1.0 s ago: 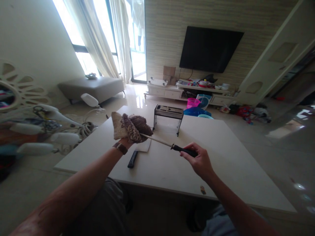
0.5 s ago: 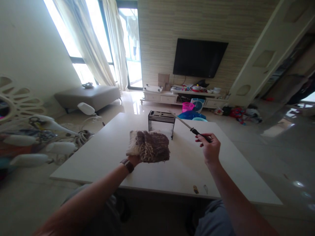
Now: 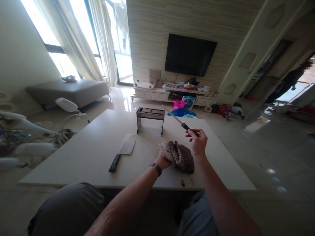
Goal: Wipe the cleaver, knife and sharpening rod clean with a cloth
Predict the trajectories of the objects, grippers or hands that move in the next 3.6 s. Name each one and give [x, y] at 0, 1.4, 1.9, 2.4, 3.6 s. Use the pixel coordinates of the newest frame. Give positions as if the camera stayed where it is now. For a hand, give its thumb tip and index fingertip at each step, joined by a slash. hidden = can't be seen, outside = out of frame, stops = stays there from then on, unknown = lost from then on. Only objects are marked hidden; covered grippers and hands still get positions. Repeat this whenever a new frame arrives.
black-handled sharpening rod: [182, 124] [149, 85] [145, 88] [141, 96] [136, 106]
black-handled cleaver: [124, 149] [124, 149] hidden hidden [118, 140]
right hand: [188, 130]/[191, 131] [151, 77]/[157, 69] [148, 80]/[152, 71] [141, 93]/[145, 85] [121, 116]/[120, 112]

